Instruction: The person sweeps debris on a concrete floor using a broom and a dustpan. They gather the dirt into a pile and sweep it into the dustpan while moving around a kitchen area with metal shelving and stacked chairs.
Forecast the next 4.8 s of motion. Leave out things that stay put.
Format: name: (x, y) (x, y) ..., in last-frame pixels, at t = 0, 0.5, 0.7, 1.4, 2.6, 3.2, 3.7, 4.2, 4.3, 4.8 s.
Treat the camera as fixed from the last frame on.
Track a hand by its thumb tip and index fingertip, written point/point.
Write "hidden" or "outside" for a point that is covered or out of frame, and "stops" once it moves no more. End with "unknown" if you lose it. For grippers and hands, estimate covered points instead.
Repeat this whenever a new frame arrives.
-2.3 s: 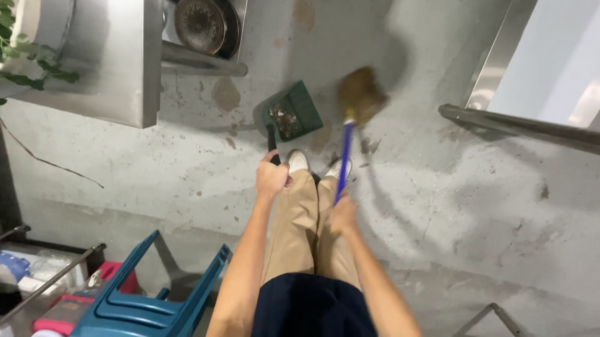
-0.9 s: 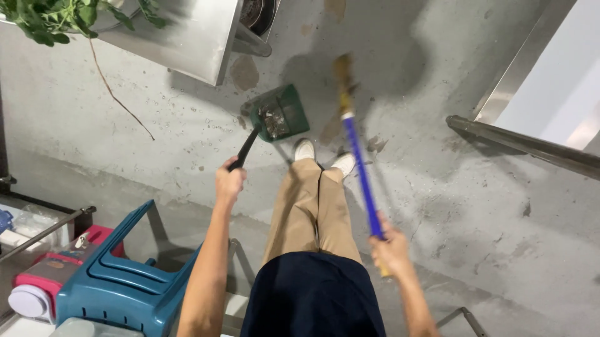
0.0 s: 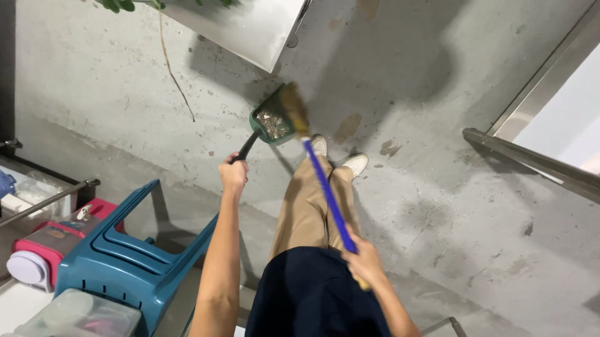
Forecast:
green dustpan with long black handle: (271, 122) (256, 132) (250, 134) (307, 113) outside outside outside outside outside outside
straw broom with blue handle: (319, 173) (378, 143) (282, 162) (464, 170) (436, 98) (352, 129) (438, 27) outside outside outside
left hand: (242, 165)/(239, 154) (225, 180)/(223, 168) (224, 176)/(221, 165) (269, 222)/(261, 200) (479, 194)/(447, 150) (516, 134)/(484, 82) (510, 25)/outside outside outside outside
right hand: (345, 255)/(347, 224) (359, 199)/(362, 191) (299, 218)/(301, 193) (500, 265)/(506, 232) (518, 111)/(508, 106) (458, 153)/(451, 149) (493, 59)/(502, 70) (494, 42)/(484, 43) (483, 30)/(478, 34) outside

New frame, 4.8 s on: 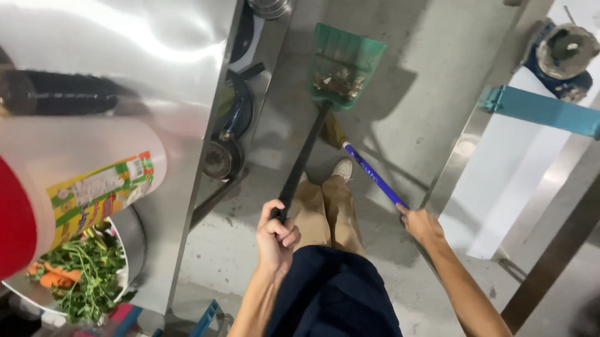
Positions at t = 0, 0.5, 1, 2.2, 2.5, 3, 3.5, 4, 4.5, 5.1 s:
green dustpan with long black handle: (342, 75) (357, 70) (359, 57) (356, 77) (353, 79) (337, 76) (344, 72) (345, 65) (342, 66) (335, 66)
straw broom with blue handle: (364, 165) (366, 275) (342, 153) (436, 143) (419, 199) (455, 84) (444, 85) (436, 66) (441, 135) (425, 141)
left hand: (285, 229)/(281, 207) (265, 183)/(265, 165) (261, 159)/(264, 142) (287, 167)/(287, 154) (288, 162)/(289, 150) (288, 147)/(287, 141) (301, 133)/(303, 124) (303, 124)/(305, 117) (303, 124)/(305, 116) (299, 132)/(300, 125)
right hand: (405, 220)/(400, 205) (336, 329)/(337, 332) (325, 172)/(326, 175) (402, 197)/(404, 198) (393, 210)/(394, 215) (406, 116)/(422, 117) (432, 153)/(446, 136) (418, 131)/(434, 115) (399, 190)/(418, 180) (378, 131)/(396, 135)

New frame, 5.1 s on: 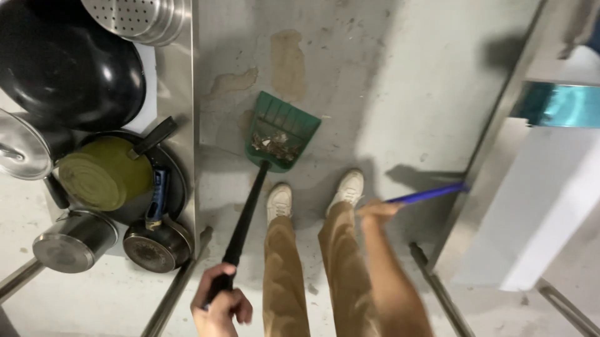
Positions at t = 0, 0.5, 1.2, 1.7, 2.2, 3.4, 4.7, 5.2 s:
green dustpan with long black handle: (278, 138) (278, 136) (278, 135) (265, 150) (258, 166) (240, 169) (219, 194) (226, 196)
straw broom with blue handle: (441, 192) (479, 90) (471, 124) (413, 128) (509, 88) (403, 40) (330, 137) (388, 254)
right hand: (369, 182)/(395, 181) (423, 119)/(454, 111) (469, 242)/(489, 207) (404, 234)/(411, 216) (513, 238)/(525, 200) (422, 154)/(430, 132) (370, 249)/(373, 205) outside

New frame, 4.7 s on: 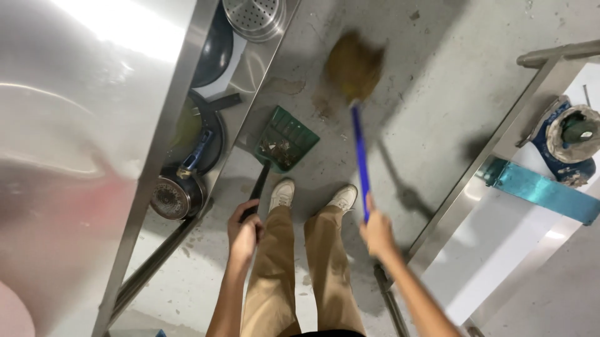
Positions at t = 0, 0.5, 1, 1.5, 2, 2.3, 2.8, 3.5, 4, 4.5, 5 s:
green dustpan with long black handle: (284, 144) (288, 146) (361, 107) (405, 109) (418, 113) (412, 94) (398, 92) (388, 81) (310, 137) (300, 160) (287, 162)
straw broom with blue handle: (359, 136) (376, 226) (351, 257) (315, 214) (338, 252) (300, 215) (357, 134) (313, 201) (380, 230) (343, 129) (376, 209)
left hand: (257, 220)/(256, 202) (246, 221)/(246, 228) (265, 283)/(269, 291) (296, 322)/(306, 320) outside outside (282, 319)/(283, 327) (239, 319)/(245, 320) (205, 311)/(217, 292) (230, 254)/(229, 255) (242, 235)/(238, 238)
right hand: (363, 220)/(374, 190) outside/(398, 315) outside/(388, 332) (357, 252)/(347, 230) (389, 331)/(380, 297) (334, 234)/(325, 233) (383, 207)/(379, 186) (345, 288)/(342, 261) outside/(418, 314) (357, 218)/(360, 190) (399, 315)/(404, 282)

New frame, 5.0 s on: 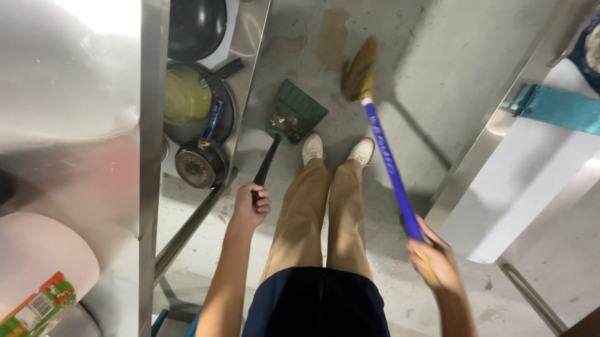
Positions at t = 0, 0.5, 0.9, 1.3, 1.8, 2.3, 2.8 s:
green dustpan with long black handle: (292, 116) (290, 119) (285, 121) (280, 125) (264, 125) (263, 127) (255, 139)
straw broom with blue handle: (384, 150) (437, 115) (329, 170) (424, 163) (303, 182) (388, 94) (300, 195)
left hand: (261, 188)/(257, 191) (257, 180)/(251, 185) (253, 173)/(250, 177) (240, 194)/(236, 197) (239, 181)/(236, 185) (231, 202)/(227, 207) (230, 198)/(226, 203)
right hand: (412, 244)/(417, 216) (413, 182)/(421, 169) (338, 246)/(347, 216) (410, 247)/(429, 219) (319, 261)/(326, 230) (376, 178)/(392, 148) (337, 276)/(332, 243)

